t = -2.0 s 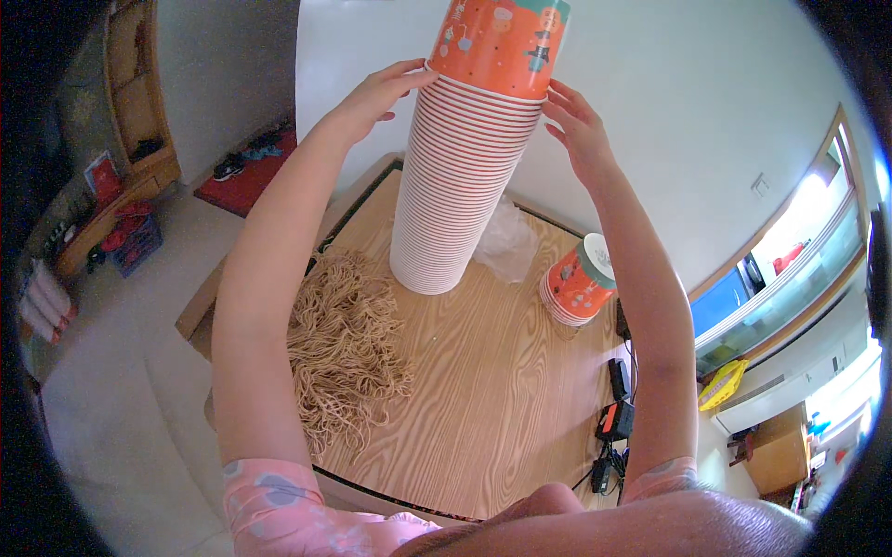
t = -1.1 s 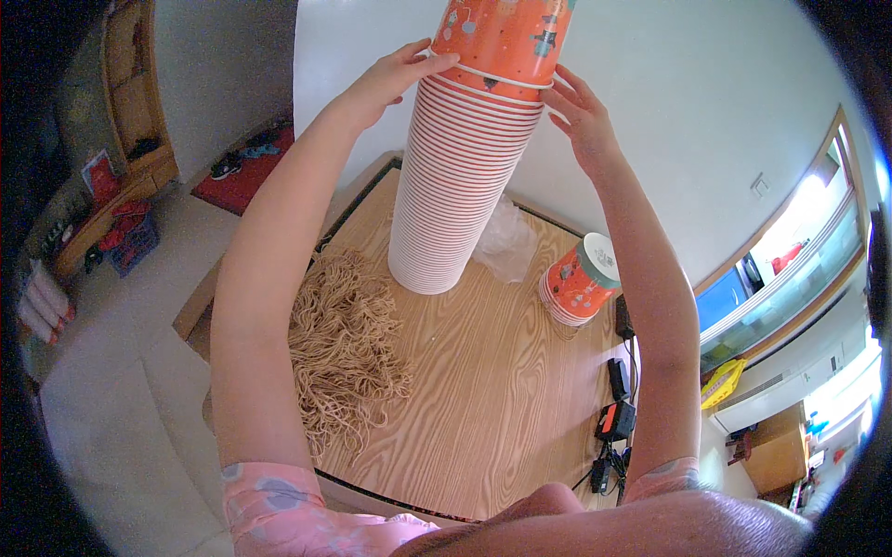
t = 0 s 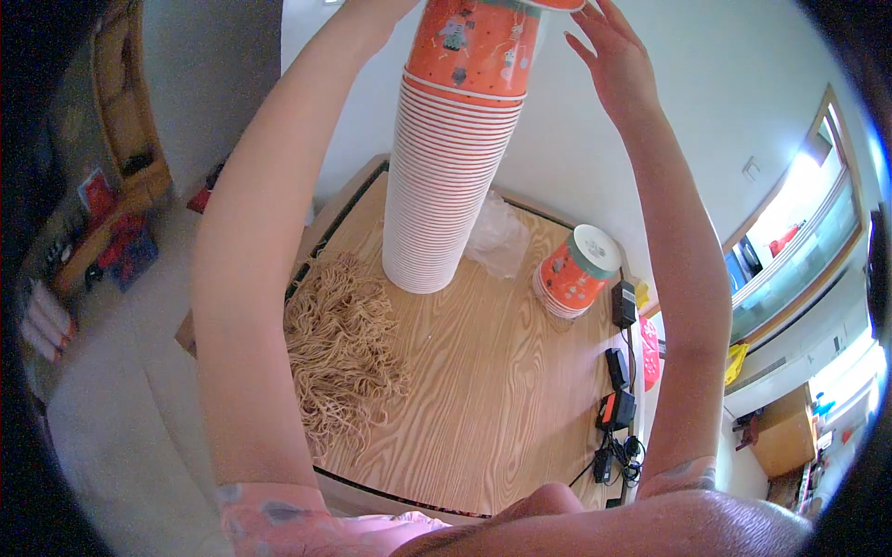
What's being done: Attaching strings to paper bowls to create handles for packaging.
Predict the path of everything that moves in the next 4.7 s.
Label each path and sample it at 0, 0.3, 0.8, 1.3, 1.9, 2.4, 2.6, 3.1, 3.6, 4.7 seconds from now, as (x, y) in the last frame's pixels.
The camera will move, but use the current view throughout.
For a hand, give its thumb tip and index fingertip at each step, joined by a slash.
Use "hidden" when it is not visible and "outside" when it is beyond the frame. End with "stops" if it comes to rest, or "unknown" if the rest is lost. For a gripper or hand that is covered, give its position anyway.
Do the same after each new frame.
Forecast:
orange patterned paper bowl with white inside: (537, 4) (592, 103) (467, 481) (489, 524) (485, 480) (490, 484) stops
tan piece of string: hidden hidden hidden hidden hidden hidden (350, 425) (416, 510) (436, 523) (456, 528)
left hand: outside (480, 157)/(470, 93) (369, 423)/(424, 407) (394, 531)/(429, 442) (424, 422)/(435, 415) (351, 440)/(348, 438) (368, 434)/(363, 432) (434, 535)/(435, 532) (450, 547)/(450, 542) (455, 547)/(454, 529)
right hand: (624, 47)/outside (655, 142)/(635, 110) (515, 517)/(516, 512) (531, 509)/(529, 505) (528, 509)/(523, 501) (500, 536)/(501, 531) outside (464, 556)/(453, 528) (463, 537)/(442, 516) (461, 539)/(469, 538)

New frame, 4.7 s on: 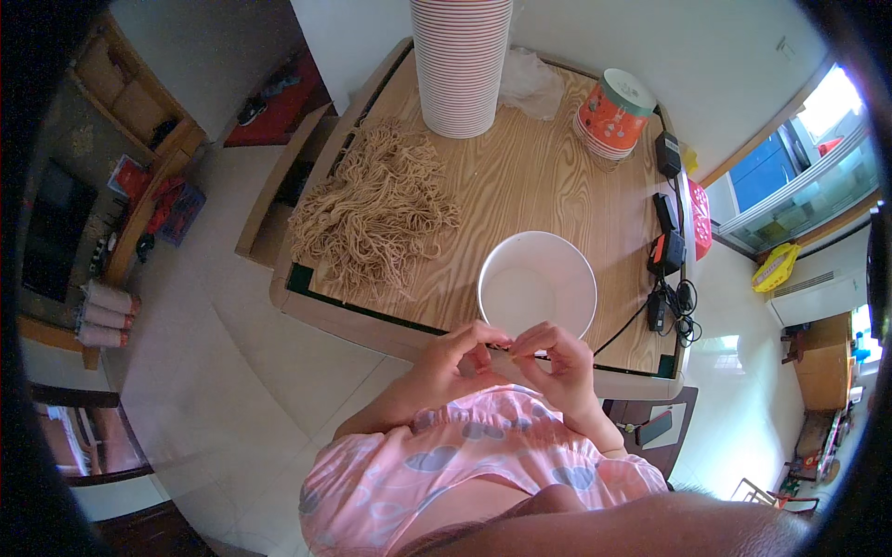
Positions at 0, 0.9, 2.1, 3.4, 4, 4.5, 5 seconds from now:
orange patterned paper bowl with white inside: (537, 288) (540, 292) (530, 312) (534, 325) (524, 328) (516, 334) (515, 333)
tan piece of string: (506, 347) (514, 288) (513, 316) (512, 332) (508, 334) stops
left hand: (505, 370)/(504, 347) (507, 301)/(512, 280) (539, 276)/(535, 273) (545, 296)/(544, 290) (531, 281)/(527, 278) stops
right hand: (511, 363)/(519, 358) (578, 308)/(586, 307) (577, 292)/(577, 270) (561, 297)/(563, 294) (563, 284)/(558, 266) (559, 294)/(553, 274) (557, 293)/(550, 277)

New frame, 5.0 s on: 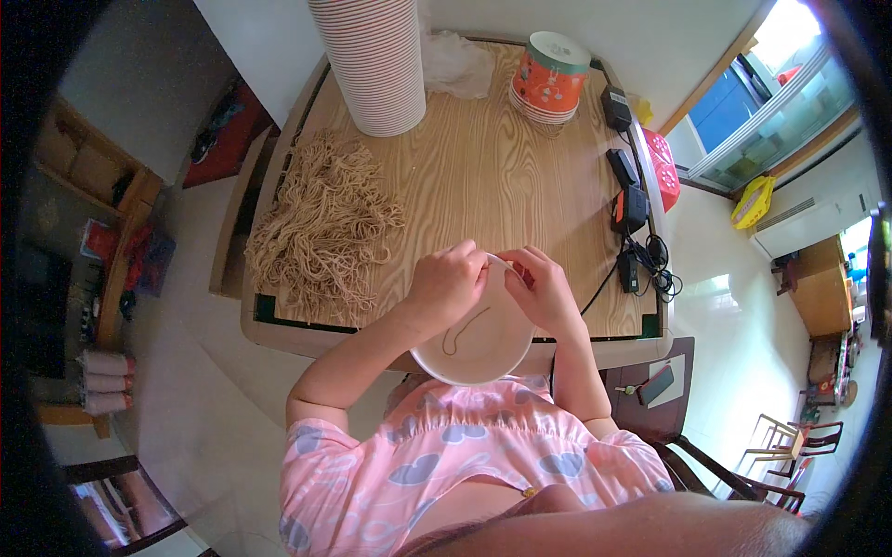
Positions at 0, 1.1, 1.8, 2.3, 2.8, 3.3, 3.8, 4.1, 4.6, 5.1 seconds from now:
orange patterned paper bowl with white inside: (474, 324) (481, 318) (474, 315) (508, 336) stops
tan piece of string: (461, 330) (463, 325) (505, 250) (509, 251) (500, 258) (416, 273) (404, 269) (401, 267) (400, 268) (515, 265)
left hand: (484, 270)/(479, 269) (485, 268)/(481, 261) (476, 270)/(482, 241) (513, 263)/(510, 259) (513, 272)/(511, 273) (506, 270)/(503, 275) (502, 269)/(496, 273) (490, 272)/(481, 269) (501, 276)/(506, 266) (501, 281)/(508, 271)
right hand: (510, 275)/(500, 260) (510, 243)/(507, 251) (512, 231)/(509, 235) (510, 240)/(509, 239) (513, 261)/(504, 251) (514, 249)/(518, 254) (516, 252)/(517, 255) (516, 245)/(516, 248) (514, 244)/(516, 248) (520, 237)/(521, 243)

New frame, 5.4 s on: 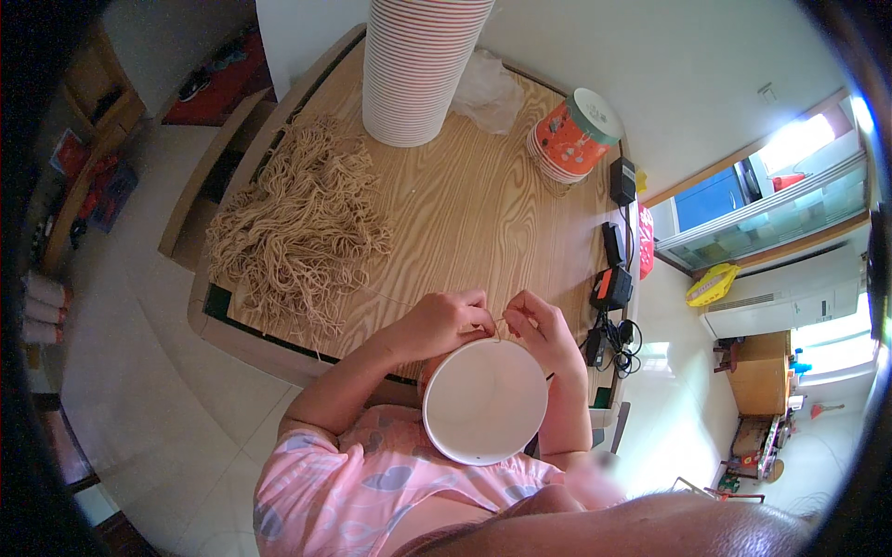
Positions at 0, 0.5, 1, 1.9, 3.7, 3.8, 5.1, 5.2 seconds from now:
tan piece of string: (502, 326) (499, 327) (383, 299) (381, 297) (387, 306) (387, 306) (484, 330) (484, 330)
left hand: (486, 339)/(489, 333) (497, 323)/(495, 325) (496, 314)/(496, 324) (484, 322)/(491, 320) (475, 312)/(475, 309) (474, 312)/(474, 310) (478, 332)/(477, 327) (473, 330)/(472, 326)
right hand: (508, 315)/(509, 318) (503, 329)/(514, 326) (499, 328)/(509, 323) (507, 345)/(496, 322) (485, 319)/(492, 310) (484, 319)/(491, 309) (494, 334)/(500, 320) (494, 334)/(500, 320)

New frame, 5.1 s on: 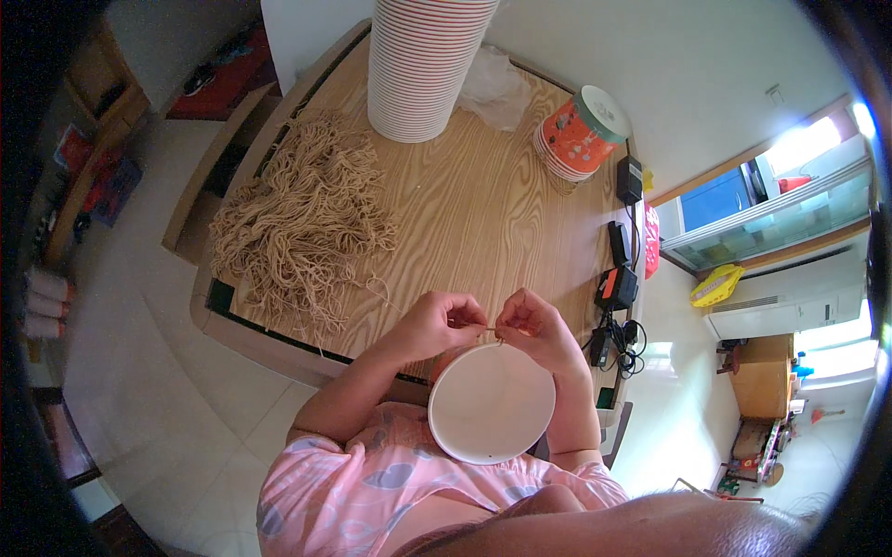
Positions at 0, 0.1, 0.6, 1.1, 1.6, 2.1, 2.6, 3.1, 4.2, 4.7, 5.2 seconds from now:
tan piece of string: (488, 329) (488, 329) (487, 314) (490, 310) (491, 309) (495, 310) (493, 314) (489, 308) (494, 298) stops
left hand: (482, 330)/(481, 326) (477, 329)/(476, 324) (481, 319)/(487, 297) (483, 310)/(484, 309) (485, 308)/(486, 308) (487, 318)/(492, 306) (487, 317)/(483, 308) (485, 314)/(482, 306) (485, 300)/(485, 296) (485, 290)/(484, 291) (486, 282)/(483, 280)
right hand: (497, 333)/(504, 319) (498, 333)/(504, 319) (490, 321)/(499, 316) (495, 314)/(497, 315) (496, 314)/(492, 313) (498, 313)/(493, 318) (499, 318)/(494, 319) (496, 312)/(497, 312) (496, 307)/(497, 305) (495, 305)/(496, 306) (499, 294)/(494, 306)

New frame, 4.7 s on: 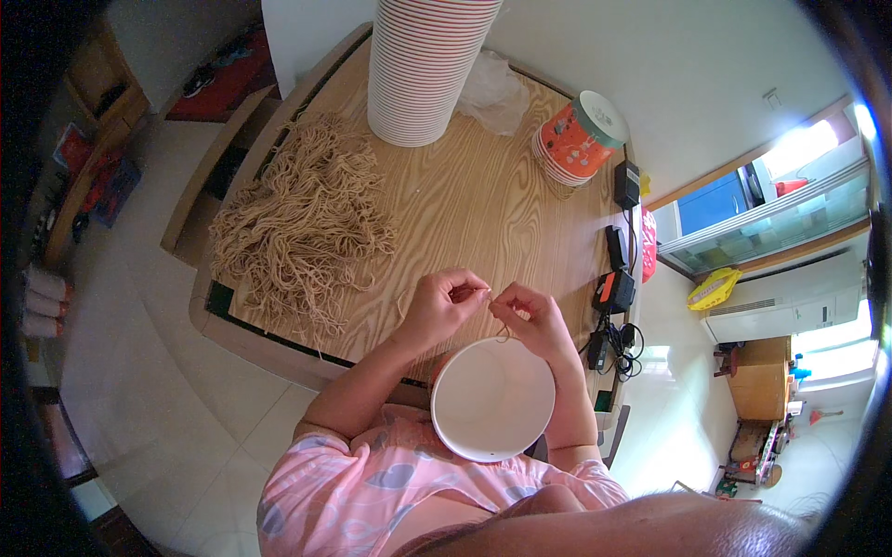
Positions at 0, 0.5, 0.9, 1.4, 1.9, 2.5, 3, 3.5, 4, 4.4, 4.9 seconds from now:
orange patterned paper bowl with white inside: (492, 398) (492, 398) (492, 393) (492, 393) (492, 393) (492, 393) (485, 412) (488, 417) (489, 430) (485, 431) (489, 438)
tan piece of string: (491, 299) (491, 297) (494, 304) (492, 296) (497, 296) (485, 288) (488, 337) (499, 342) (495, 381) (508, 381) (514, 382)
left hand: (485, 294)/(484, 294) (486, 285)/(482, 283) (484, 286)/(485, 285) (483, 292)/(481, 289) (487, 279)/(484, 276) (476, 270)/(471, 270) (489, 340)/(506, 319) (492, 329)/(491, 325) (485, 369)/(482, 363) (503, 378)/(502, 373) (509, 376)/(503, 374)
right hand: (494, 308)/(495, 309) (499, 297)/(493, 309) (495, 289)/(487, 301) (501, 292)/(492, 305) (503, 280)/(489, 287) (496, 306)/(492, 315) (496, 339)/(494, 344) (504, 345)/(507, 343) (513, 409)/(524, 399) (522, 379)/(517, 389) (518, 376)/(514, 377)

